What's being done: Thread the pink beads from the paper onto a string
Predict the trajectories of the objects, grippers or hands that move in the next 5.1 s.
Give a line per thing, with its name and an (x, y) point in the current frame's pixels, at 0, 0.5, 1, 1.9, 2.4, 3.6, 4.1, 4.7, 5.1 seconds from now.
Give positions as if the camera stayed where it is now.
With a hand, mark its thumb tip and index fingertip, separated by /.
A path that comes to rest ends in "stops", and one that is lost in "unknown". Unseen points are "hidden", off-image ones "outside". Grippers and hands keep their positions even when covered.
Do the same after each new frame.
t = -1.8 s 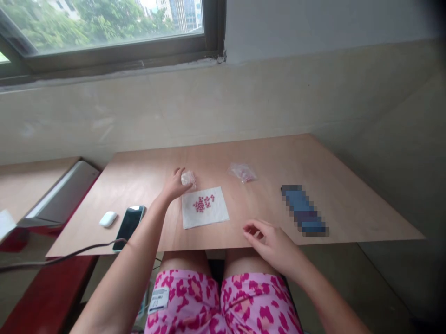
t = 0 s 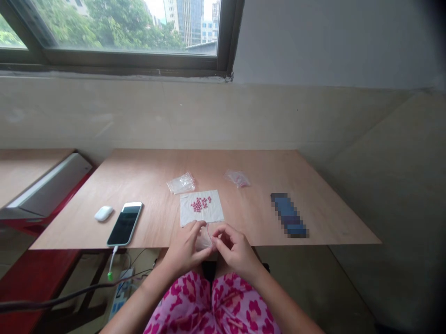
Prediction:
small clear zip bag: (203, 239) (205, 249) (195, 237) (181, 221) (181, 218) stops
left hand: (212, 246)/(208, 227) (206, 256)/(213, 248) (202, 271)/(211, 267) (182, 221)/(183, 218) (181, 218)/(184, 214) stops
right hand: (213, 239)/(213, 241) (210, 260)/(206, 254) (207, 292)/(203, 283) (214, 218)/(212, 217) (208, 207)/(206, 207) (204, 208)/(203, 208) (191, 208)/(189, 211) (199, 210)/(198, 211) (188, 208)/(187, 211)

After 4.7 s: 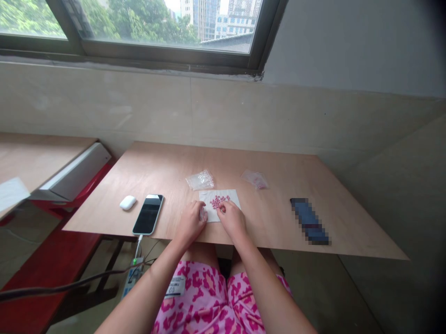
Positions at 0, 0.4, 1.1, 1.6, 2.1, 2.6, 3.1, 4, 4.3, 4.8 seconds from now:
left hand: (204, 213)/(206, 208) (204, 212)/(206, 208) (203, 213)/(206, 207) (206, 208)/(206, 203) (195, 198)/(203, 194) (207, 216)/(212, 210) stops
right hand: (220, 208)/(219, 209) (212, 205)/(210, 208) (231, 201)/(229, 203) (219, 204)/(217, 208) (225, 209)/(224, 213) (229, 200)/(229, 202) (218, 208)/(217, 210) (214, 206)/(213, 207) (230, 198)/(227, 194) (229, 195)/(229, 198)

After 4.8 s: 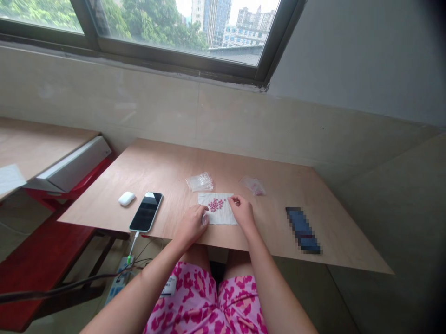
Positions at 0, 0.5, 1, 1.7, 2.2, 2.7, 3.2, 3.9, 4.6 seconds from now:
small clear zip bag: (205, 219) (203, 220) (233, 236) (234, 244) (233, 242) (232, 244) (233, 241) (228, 231) (229, 239)
left hand: (204, 217)/(209, 212) (206, 217)/(210, 213) (234, 238)/(245, 230) (239, 245)/(236, 254) (238, 243)/(239, 242) (238, 242)/(238, 246) (238, 237)/(234, 240) (230, 222)/(228, 227) (231, 229)/(227, 232)
right hand: (228, 199)/(227, 202) (210, 215)/(206, 218) (238, 236)/(235, 236) (243, 246)/(240, 248) (242, 243)/(239, 245) (243, 244)/(240, 247) (244, 240)/(240, 244) (245, 237)/(242, 242) (243, 243)/(244, 249)

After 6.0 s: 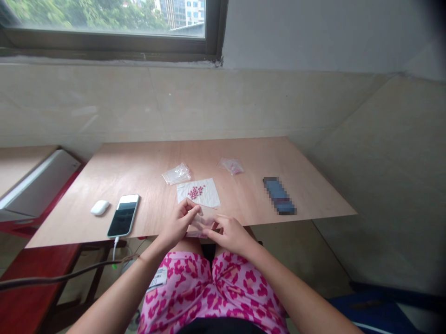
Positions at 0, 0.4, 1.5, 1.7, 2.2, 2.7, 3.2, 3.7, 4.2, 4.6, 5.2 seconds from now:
small clear zip bag: (200, 225) (200, 216) (243, 174) stops
small clear zip bag: hidden hidden (181, 170) (180, 170) (196, 194) (204, 222) (199, 231) (190, 219) (182, 210) (179, 206) (176, 206)
left hand: (200, 206)/(198, 211) (190, 198)/(189, 205) (185, 175)/(179, 164) (183, 172)/(178, 163) (203, 197)/(201, 191) (210, 234)/(207, 217) (202, 234)/(205, 226) (204, 251)/(212, 245) (186, 210)/(185, 210) (184, 206)/(182, 207) (183, 205)/(184, 202)
right hand: (204, 232)/(206, 231) (205, 214)/(205, 211) (229, 209)/(225, 210) (228, 210)/(223, 212) (229, 208)/(225, 211) (209, 228)/(208, 234) (200, 242)/(196, 235) (205, 274)/(206, 262) (210, 203)/(203, 202) (205, 185)/(203, 186) (200, 192)/(199, 193)

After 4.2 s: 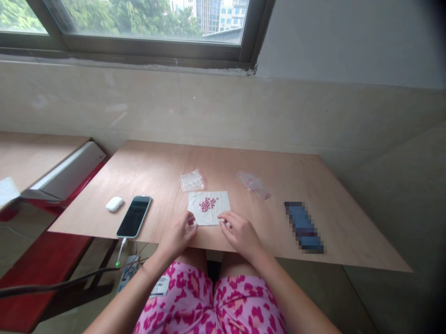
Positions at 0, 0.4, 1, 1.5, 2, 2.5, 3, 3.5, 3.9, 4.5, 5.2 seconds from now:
right hand: (222, 223)/(215, 220) (219, 198)/(216, 200) (212, 206)/(210, 206) (213, 208)/(212, 204) (214, 205)/(211, 203) (212, 203)/(210, 204) (213, 205)/(211, 206) (210, 207)/(207, 207) (209, 209)/(207, 210) (210, 211)/(207, 214) (209, 214)/(207, 215)

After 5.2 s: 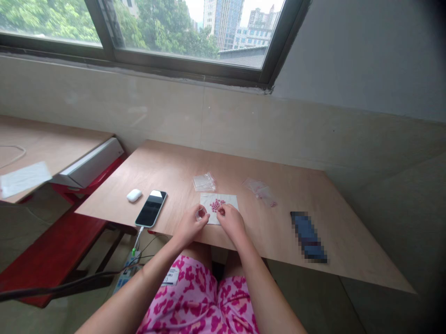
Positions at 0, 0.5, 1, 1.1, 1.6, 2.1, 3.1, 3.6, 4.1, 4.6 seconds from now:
small clear zip bag: (201, 214) (202, 215) (201, 214) (202, 214) (201, 214) (201, 214) (225, 259) (230, 250) (233, 247) (234, 248)
left hand: (209, 214)/(206, 216) (209, 215)/(207, 216) (208, 215)/(206, 215) (209, 215)/(206, 216) (208, 215)/(206, 215) (210, 215)/(207, 215) (235, 247)/(242, 236) (237, 245)/(235, 242) (235, 243)/(231, 244) (235, 244)/(230, 245)
right hand: (220, 213)/(218, 214) (213, 207)/(210, 208) (216, 206)/(215, 209) (214, 204)/(212, 206) (215, 211)/(215, 214) (212, 211)/(211, 213) (235, 245)/(229, 245) (238, 243)/(234, 245) stops

